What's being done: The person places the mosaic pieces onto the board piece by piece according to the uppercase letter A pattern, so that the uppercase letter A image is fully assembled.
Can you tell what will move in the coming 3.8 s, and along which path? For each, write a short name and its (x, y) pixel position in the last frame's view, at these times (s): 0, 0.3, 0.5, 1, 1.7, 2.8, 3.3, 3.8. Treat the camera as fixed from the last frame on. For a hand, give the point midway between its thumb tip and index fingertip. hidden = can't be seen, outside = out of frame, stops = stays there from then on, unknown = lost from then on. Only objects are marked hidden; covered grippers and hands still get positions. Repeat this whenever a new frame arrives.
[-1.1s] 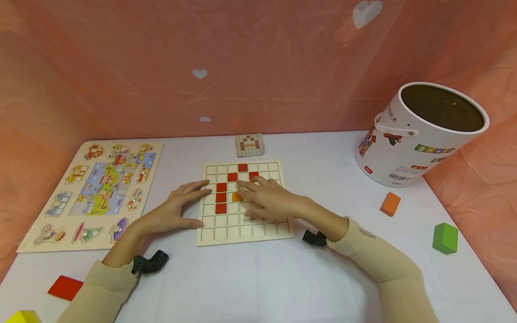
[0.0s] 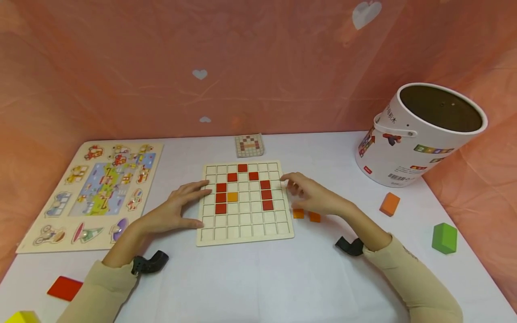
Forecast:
orange square mosaic tile: (298, 214) (298, 213) (298, 214) (274, 195) (244, 198) stops
right hand: (280, 196) (293, 214) (294, 216) (268, 197) (239, 195) (258, 202) (310, 218) unknown

